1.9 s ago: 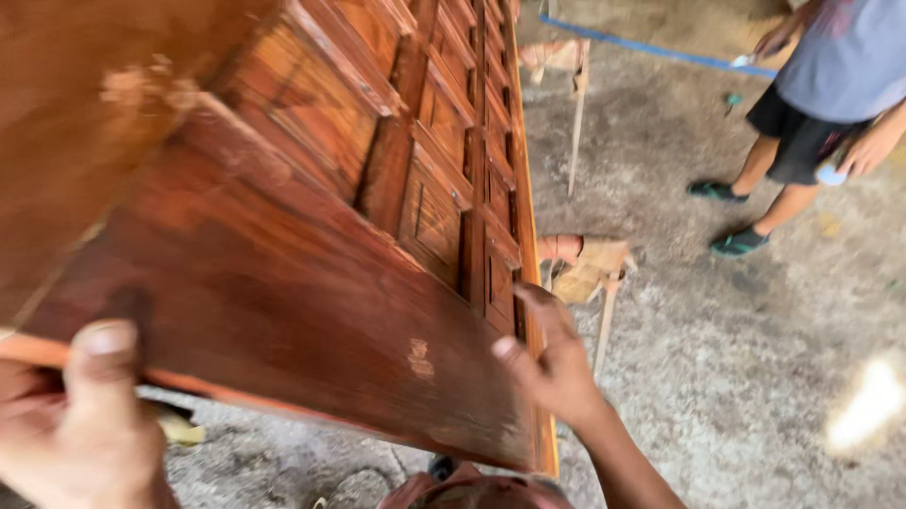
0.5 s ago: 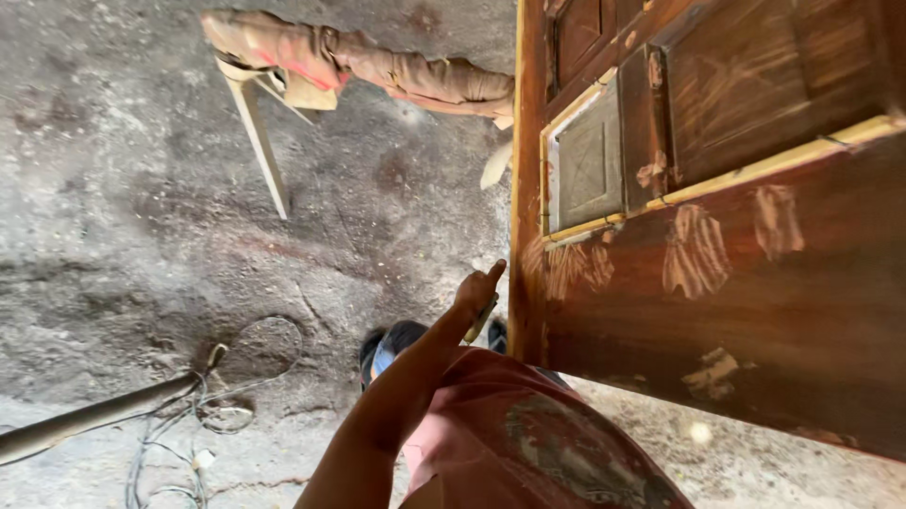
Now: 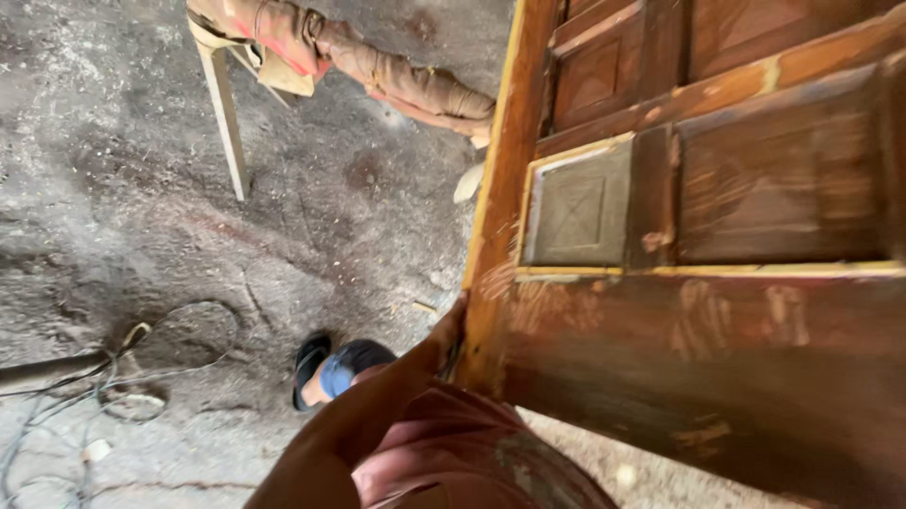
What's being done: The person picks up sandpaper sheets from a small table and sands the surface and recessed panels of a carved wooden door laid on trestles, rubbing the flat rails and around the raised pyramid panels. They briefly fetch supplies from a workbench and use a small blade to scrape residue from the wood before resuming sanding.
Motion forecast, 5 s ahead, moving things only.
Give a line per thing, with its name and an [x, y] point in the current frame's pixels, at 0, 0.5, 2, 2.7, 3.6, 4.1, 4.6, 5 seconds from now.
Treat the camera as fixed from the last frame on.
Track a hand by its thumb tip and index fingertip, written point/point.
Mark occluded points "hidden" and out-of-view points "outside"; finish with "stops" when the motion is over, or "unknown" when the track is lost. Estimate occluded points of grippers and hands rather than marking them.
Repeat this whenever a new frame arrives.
carved wooden panel door: [701, 198] [608, 192] [403, 189] [365, 191] stops
flat yellow-backed sandpaper square: [452, 359] [303, 303] [64, 230] [102, 176] [85, 157] outside outside outside
left hand: [460, 297]/[492, 312] [321, 233]/[328, 263] [160, 182]/[140, 174] [196, 194]/[196, 174] [190, 189]/[206, 142] [21, 81]/[27, 75] outside outside

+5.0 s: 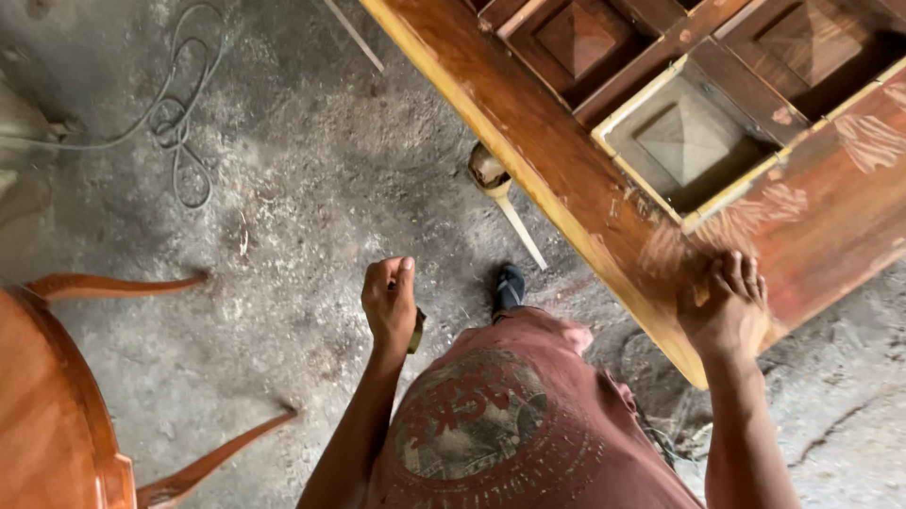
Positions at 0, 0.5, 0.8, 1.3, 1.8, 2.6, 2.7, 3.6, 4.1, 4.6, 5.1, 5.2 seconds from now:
flat yellow-backed sandpaper square: [416, 331] [461, 190] [462, 135] [422, 98] [382, 12] [368, 50] [359, 53] [356, 25] [379, 42] outside outside outside
worn dark sandpaper piece: hidden hidden hidden [431, 186] [518, 212] [449, 79] [442, 71] [494, 147] [489, 151] [558, 134] [561, 142] [563, 143]
left hand: [403, 263]/[406, 267] [443, 131]/[465, 152] [473, 84]/[492, 117] [458, 135]/[464, 127] [439, 64]/[438, 72] [436, 84]/[439, 106] [440, 87]/[423, 109] [423, 88]/[439, 59] [419, 103]/[443, 99] outside outside [444, 29]/outside
right hand: [690, 281]/[707, 262] [438, 247]/[462, 178] [463, 197]/[479, 166] [449, 196]/[465, 176] [526, 221]/[551, 216] [451, 115]/[451, 88] [423, 123]/[427, 83] [505, 137]/[509, 136] [489, 158]/[499, 151] [567, 124]/[582, 135] [561, 138]/[573, 142] [562, 138]/[574, 143]

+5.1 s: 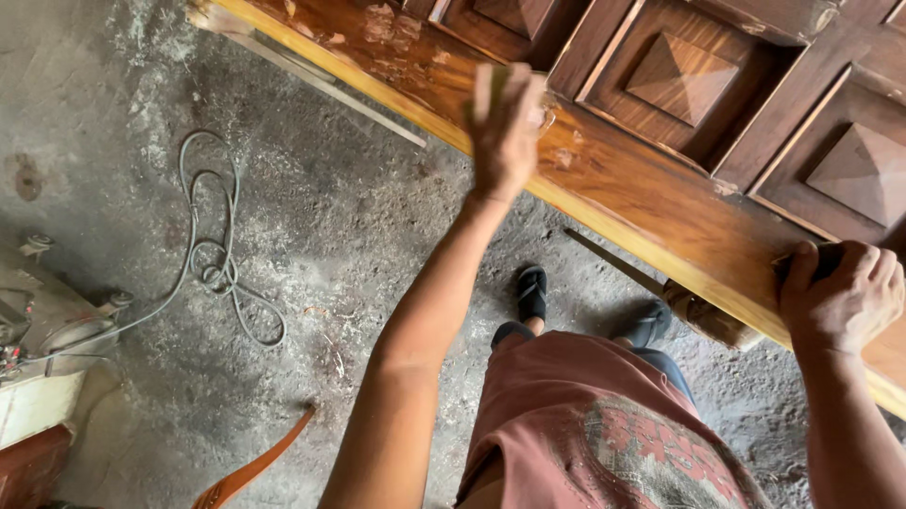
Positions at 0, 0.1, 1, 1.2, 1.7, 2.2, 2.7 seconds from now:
flat yellow-backed sandpaper square: [495, 93] [622, 159] [644, 177] [644, 177] [666, 185] [689, 204] [694, 202]
worn dark sandpaper piece: [814, 263] [815, 263] [809, 263] [808, 264] [811, 263] [802, 257] [812, 292]
left hand: [543, 104]/[551, 75] [622, 172]/[633, 122] [544, 137]/[532, 94] [621, 230]/[597, 163] [669, 214]/[678, 156] [698, 249]/[686, 162] [671, 191]/[665, 181]
right hand: [813, 258]/[837, 262] [813, 257]/[837, 263] [811, 254]/[831, 266] [811, 254]/[830, 267] [808, 254]/[832, 266] [813, 233]/[829, 243] [819, 267]/[844, 272]

